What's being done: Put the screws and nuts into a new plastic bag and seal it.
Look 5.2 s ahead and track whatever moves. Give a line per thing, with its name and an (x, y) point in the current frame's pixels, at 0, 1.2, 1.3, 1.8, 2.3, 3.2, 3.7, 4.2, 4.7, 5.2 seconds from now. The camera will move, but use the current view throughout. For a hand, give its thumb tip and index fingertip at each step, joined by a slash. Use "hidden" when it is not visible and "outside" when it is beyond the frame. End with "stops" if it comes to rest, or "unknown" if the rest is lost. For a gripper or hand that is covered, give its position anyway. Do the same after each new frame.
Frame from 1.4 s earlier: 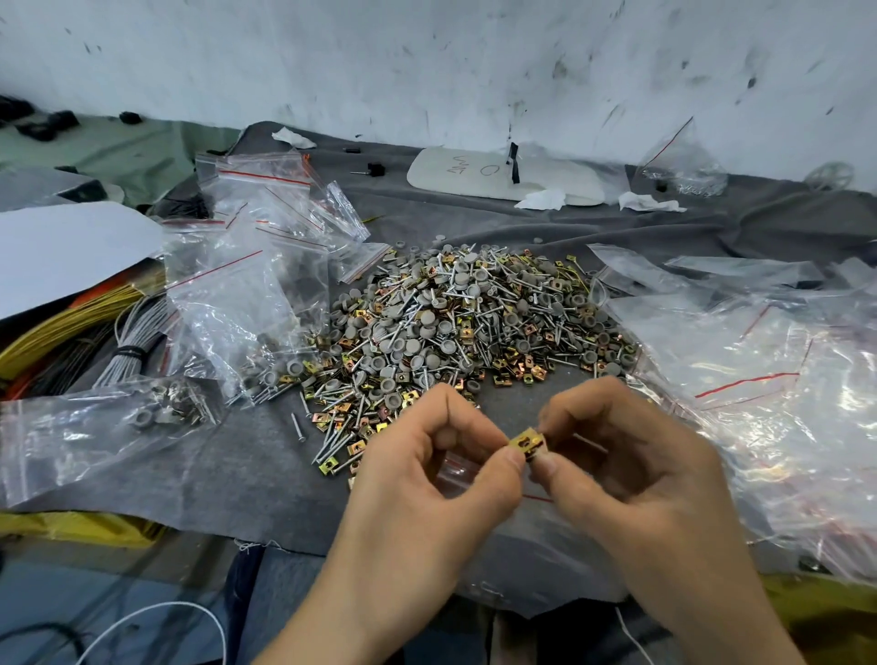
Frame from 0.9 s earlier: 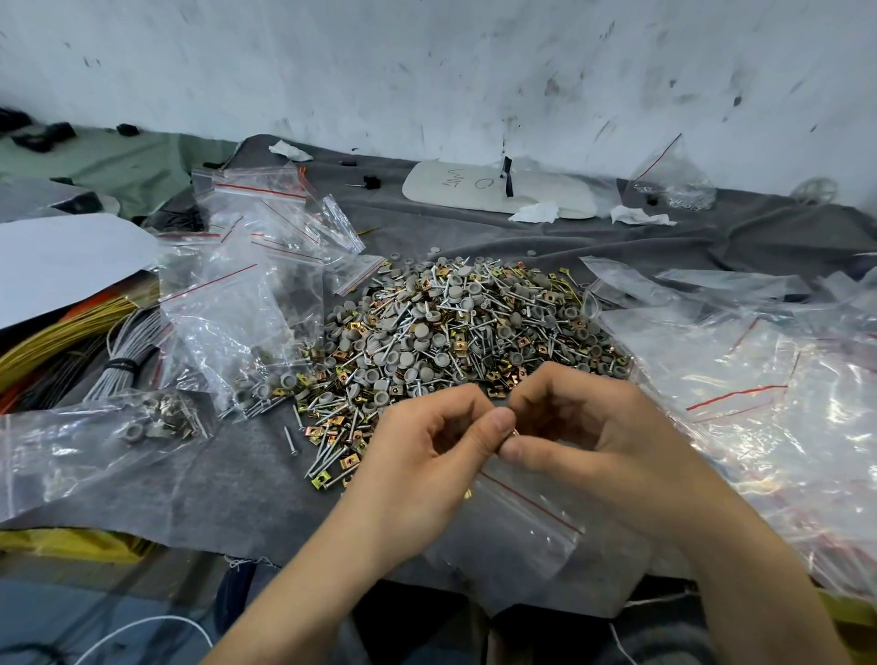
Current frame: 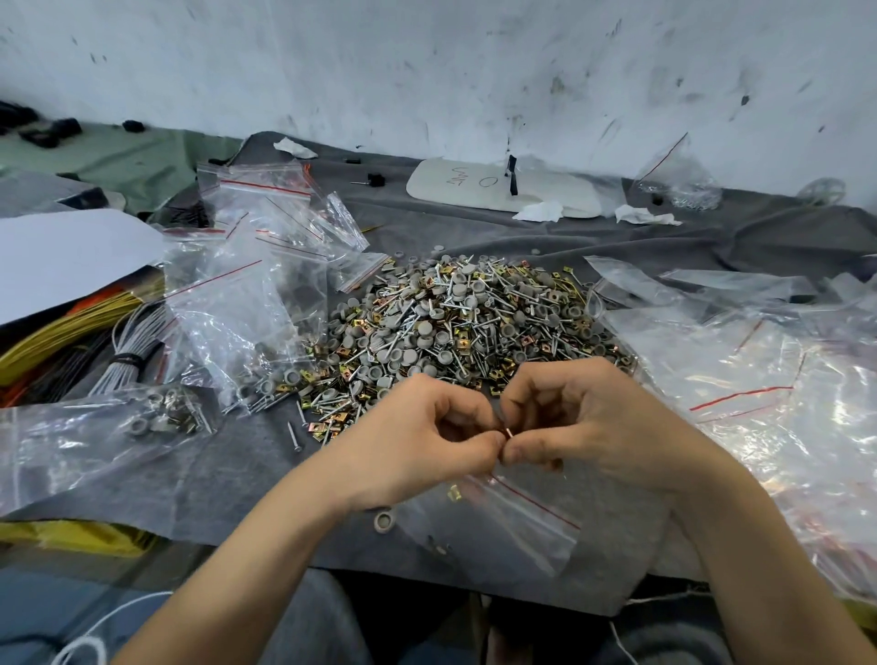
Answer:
small clear zip bag with red stripe: (491, 525) (477, 516) (476, 504) (474, 515) (477, 515) (478, 525) (470, 531) (470, 533) (475, 532) (469, 523)
brass clip nut: (508, 433) (496, 403) (493, 402) (498, 404) (496, 415) (503, 424) (496, 436) (510, 448) hidden hidden
left hand: (505, 441)/(497, 462) (496, 402)/(506, 433) (491, 405)/(499, 416) (488, 422)/(496, 406) (481, 423)/(493, 418) (497, 438)/(497, 416) (483, 446)/(491, 430) (488, 445)/(494, 434) (509, 419)/(492, 440) (503, 415)/(486, 436)
right hand: (497, 461)/(505, 433) (495, 418)/(500, 403) (495, 413)/(501, 401) (496, 417)/(502, 403) (498, 430)/(500, 410) (501, 448)/(505, 419) (491, 455)/(510, 437) (501, 463)/(514, 440) (510, 440)/(507, 416) (508, 433)/(504, 429)

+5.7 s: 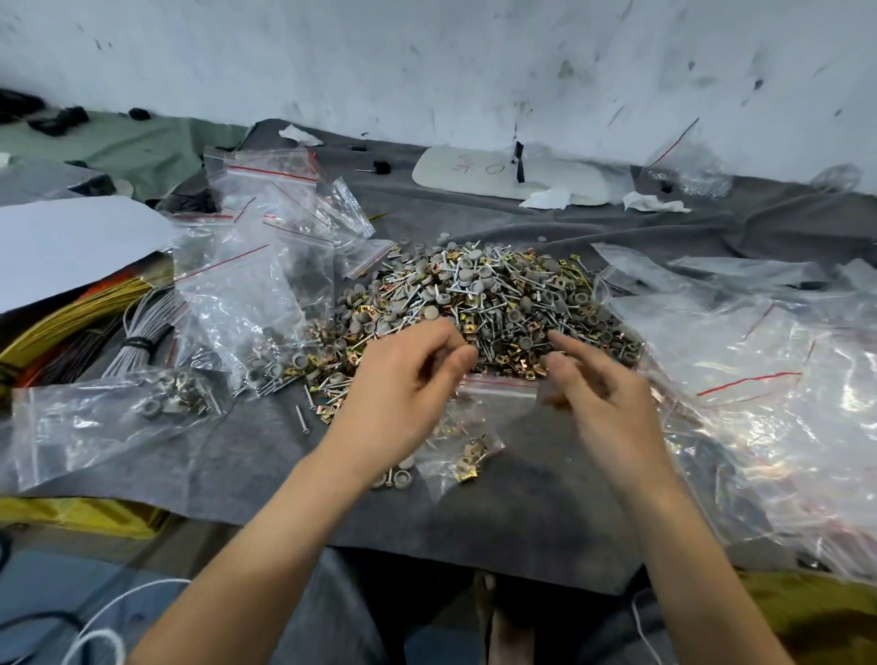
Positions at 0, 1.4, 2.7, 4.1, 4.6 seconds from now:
small clear zip bag with red stripe: (466, 432) (492, 395) (367, 339) (404, 376) (409, 377)
left hand: (468, 347)/(456, 371) (479, 389)/(485, 388) (351, 354)/(363, 357) (392, 384)/(398, 391) (393, 383)/(399, 392)
right hand: (547, 352)/(544, 326) (534, 303)/(525, 288) (458, 388)/(459, 386) (459, 420)/(461, 417) (484, 406)/(478, 394)

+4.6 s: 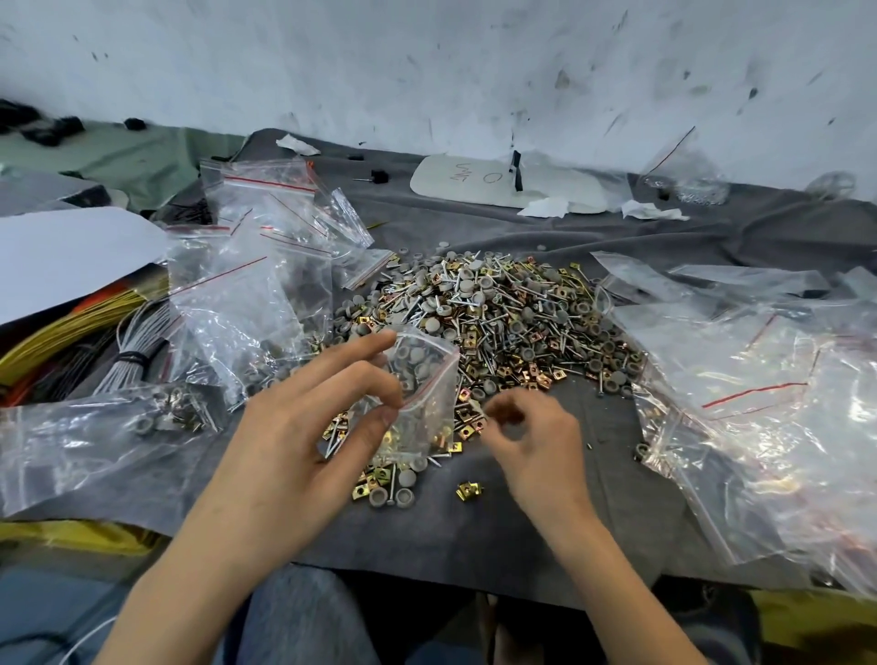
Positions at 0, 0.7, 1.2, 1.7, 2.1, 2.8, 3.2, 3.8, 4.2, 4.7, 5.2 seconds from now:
small clear zip bag with red stripe: (414, 398) (399, 391) (399, 396) (411, 403) (389, 396) (408, 398) (406, 400) (430, 407) (412, 408) (435, 419) (431, 424)
silver screw: hidden hidden (480, 416) (494, 319) hidden hidden hidden hidden hidden hidden hidden
left hand: (397, 404)/(403, 413) (380, 400)/(388, 406) (383, 400)/(389, 409) (393, 407)/(403, 411) (364, 397)/(374, 397) (388, 399)/(394, 405) (382, 402)/(388, 409) (404, 413)/(414, 420) (390, 411)/(401, 418) (416, 419)/(426, 426) (412, 423)/(421, 429)
right hand: (488, 421)/(482, 409) (453, 440)/(443, 435) (488, 412)/(492, 406) (486, 329)/(486, 301) (443, 431)/(443, 416) (498, 304)/(493, 301) (455, 411)/(450, 406) (451, 325)/(446, 311) (453, 409)/(457, 399) (496, 309)/(501, 297) (510, 364)/(504, 346)

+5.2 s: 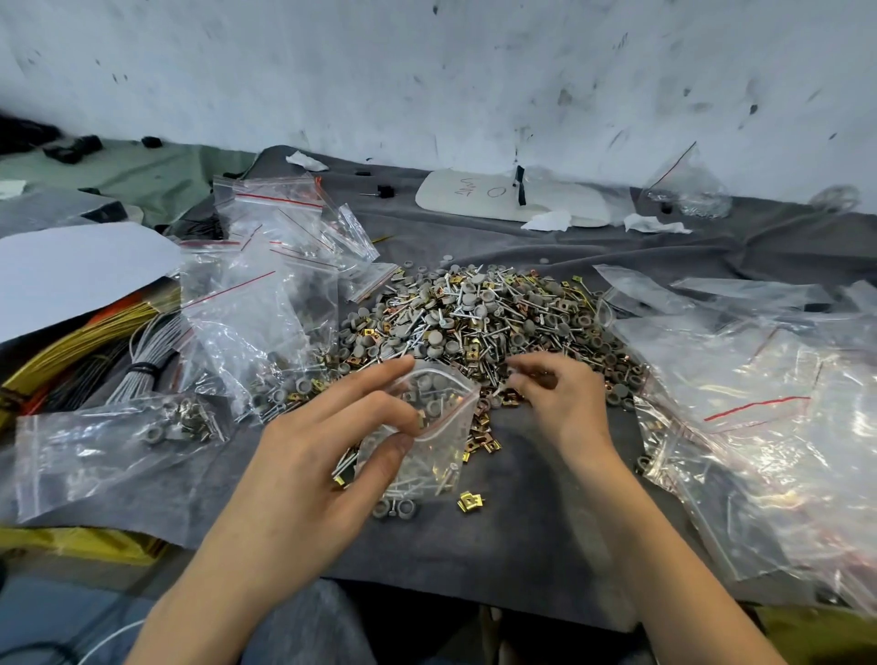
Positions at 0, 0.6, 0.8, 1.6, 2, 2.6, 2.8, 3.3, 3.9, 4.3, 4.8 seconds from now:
small clear zip bag with red stripe: (430, 435) (429, 430) (401, 437) (409, 443) (413, 446) (421, 443) (418, 443) (421, 444) (408, 449) (434, 446) (423, 447)
left hand: (412, 434)/(421, 440) (417, 435)/(420, 438) (392, 437)/(406, 439) (395, 450)/(407, 450) (408, 445)/(413, 452) (406, 438)/(416, 445) (406, 437)/(412, 444) (414, 439)/(416, 446) (401, 443)/(401, 448) (423, 436)/(427, 439) (409, 434)/(418, 441)
right hand: (511, 376)/(505, 358) (476, 316)/(468, 300) (447, 355)/(446, 342) (465, 342)/(454, 330) (458, 322)/(467, 307) (440, 378)/(439, 364) (451, 357)/(449, 355) (502, 330)/(494, 337) (439, 405)/(437, 396) (433, 365)/(438, 344) (441, 402)/(439, 388)

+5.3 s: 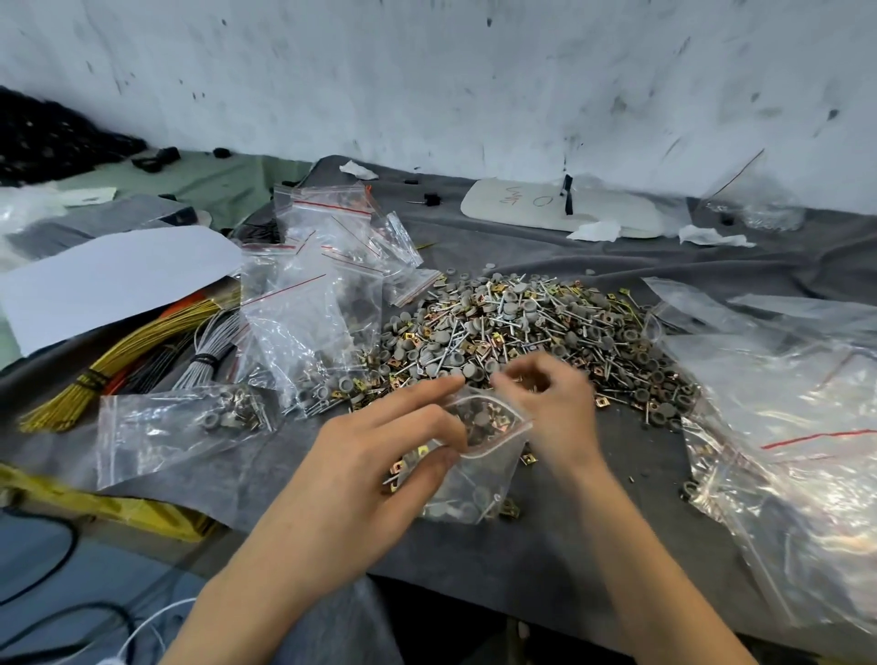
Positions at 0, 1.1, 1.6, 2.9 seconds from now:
small clear zip bag with red stripe: (473, 459) (493, 475) (483, 482) (514, 491)
left hand: (462, 446)/(465, 452) (479, 453)/(480, 459) (476, 437)/(483, 444) (508, 455)/(513, 380)
right hand: (489, 374)/(497, 376) (531, 346)/(530, 340) (534, 458)/(531, 404) (502, 453)/(505, 452)

